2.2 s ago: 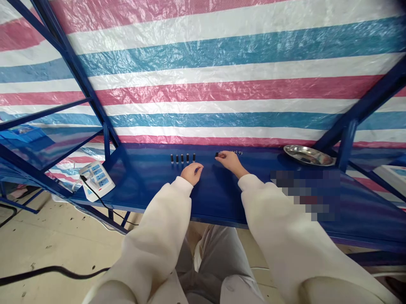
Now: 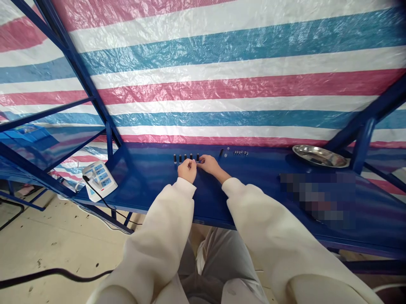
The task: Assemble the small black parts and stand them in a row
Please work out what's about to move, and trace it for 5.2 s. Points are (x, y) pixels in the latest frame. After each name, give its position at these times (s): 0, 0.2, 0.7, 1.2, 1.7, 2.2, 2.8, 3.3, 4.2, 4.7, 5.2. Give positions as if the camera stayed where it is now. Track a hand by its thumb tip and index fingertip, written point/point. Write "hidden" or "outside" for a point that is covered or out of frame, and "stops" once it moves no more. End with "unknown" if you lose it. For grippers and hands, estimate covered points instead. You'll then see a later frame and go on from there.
small black cylindrical part: (197, 158) (197, 158) (203, 161) (207, 161) (208, 162) (207, 163) (203, 161) (196, 159) (224, 156) (223, 153) (222, 153)
left hand: (193, 160)/(194, 167) (194, 160)/(194, 167) (203, 163)/(200, 156) (201, 163)/(203, 160) (204, 163)/(204, 162) (199, 161)/(202, 167) (196, 159)/(198, 165) (196, 159)/(196, 159) (204, 167)/(204, 170) (205, 168)/(204, 173) (205, 168)/(205, 174)
right hand: (196, 164)/(199, 161) (196, 162)/(198, 162) (209, 162)/(208, 162) (217, 157)/(214, 164) (215, 158)/(215, 169) (214, 159)/(214, 170) (217, 159)/(211, 162) (212, 165)/(209, 165) (222, 159)/(223, 160) stops

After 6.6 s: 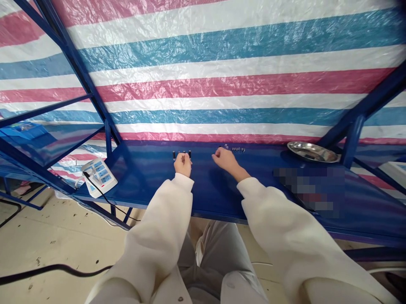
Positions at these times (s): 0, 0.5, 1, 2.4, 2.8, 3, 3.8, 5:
small black cylindrical part: (190, 155) (190, 155) (196, 154) (201, 159) (202, 160) (202, 161) (220, 151) (220, 152)
left hand: (188, 154)/(188, 159) (185, 151)/(185, 157) (193, 151)/(189, 153) (201, 159)/(197, 160) (202, 163)/(201, 161) (201, 163)/(202, 162) (199, 164)/(203, 163) (200, 165)/(204, 165)
right hand: (214, 157)/(215, 156) (190, 160)/(191, 159) (196, 159)/(198, 160) (210, 161)/(209, 162) (206, 163)/(201, 161) (205, 164)/(202, 164) (217, 156)/(219, 158) (223, 157)/(223, 157)

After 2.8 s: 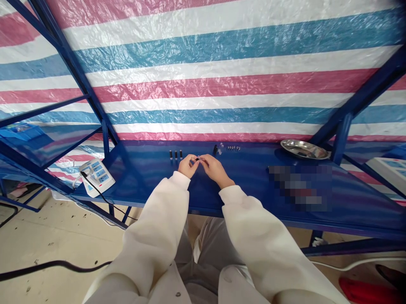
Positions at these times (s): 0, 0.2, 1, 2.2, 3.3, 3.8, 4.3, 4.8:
small black cylindrical part: (197, 159) (198, 160) (215, 150) (215, 151) (215, 151) (215, 151) hidden hidden
small black cylindrical part: (181, 154) (181, 154) (181, 154) (181, 154) (181, 154) (181, 155) (193, 153) (202, 158)
left hand: (198, 162)/(197, 160) (197, 162)/(198, 161) (195, 163)/(199, 162) (197, 164)/(200, 163) (176, 154)/(173, 151) (174, 152)/(172, 152) (192, 152)/(189, 154) (199, 160)/(198, 159)
right hand: (202, 161)/(198, 160) (201, 162)/(198, 162) (213, 155)/(215, 156) (219, 156)/(219, 156) (194, 163)/(195, 160) (181, 160)/(182, 158) (199, 153)/(197, 155) (211, 152)/(208, 161)

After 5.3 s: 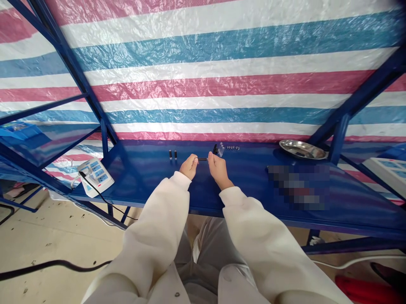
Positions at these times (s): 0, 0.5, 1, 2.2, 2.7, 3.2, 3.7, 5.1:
small black cylindrical part: (202, 160) (200, 159) (198, 157) (190, 157) (197, 161) (211, 159) (214, 154) (215, 153)
left hand: (196, 158)/(198, 163) (195, 155)/(195, 165) (192, 154)/(194, 163) (190, 154)/(187, 162) (196, 159)/(192, 166) (200, 161)/(194, 168) stops
right hand: (210, 153)/(210, 165) (208, 154)/(209, 164) (206, 155)/(206, 160) (204, 161)/(204, 161) (198, 166)/(198, 168) (209, 161)/(212, 163) (215, 159)/(217, 160) (221, 159)/(222, 161)

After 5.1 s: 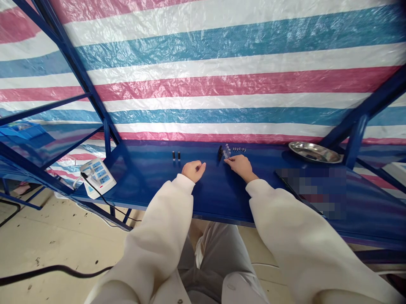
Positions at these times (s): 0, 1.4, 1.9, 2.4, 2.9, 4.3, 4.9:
small black cylindrical part: (179, 155) hidden (179, 156) (182, 157) (189, 160) (197, 162) (215, 160)
right hand: (226, 161)/(226, 163) (206, 161)/(206, 166) (203, 166)/(203, 172) (203, 166)/(203, 172) (204, 166)/(203, 164) (226, 163)/(227, 164) (226, 163)/(226, 164)

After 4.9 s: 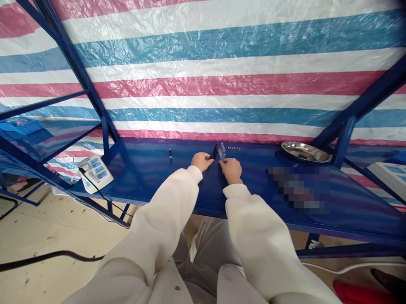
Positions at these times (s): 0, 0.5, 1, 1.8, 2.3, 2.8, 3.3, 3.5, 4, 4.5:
small black cylindrical part: (170, 153) (170, 153) (170, 153) (172, 153) (196, 156) (196, 155) (195, 154) (196, 155) (195, 155) (200, 156)
left hand: (213, 160)/(212, 160) (217, 162)/(214, 162) (207, 158)/(206, 151) (181, 154)/(169, 149) (196, 154)/(195, 153) (197, 155)/(198, 152) (196, 154)/(196, 152) (196, 154)/(196, 152) (195, 152)/(193, 152) (203, 158)/(200, 156)
right hand: (221, 161)/(221, 162) (220, 162)/(221, 162) (220, 162)/(222, 161) (211, 158)/(217, 167) (201, 161)/(201, 165) (200, 161)/(200, 165) (200, 162)/(201, 163) (200, 162)/(202, 163) (199, 163)/(201, 163) (211, 166)/(212, 167)

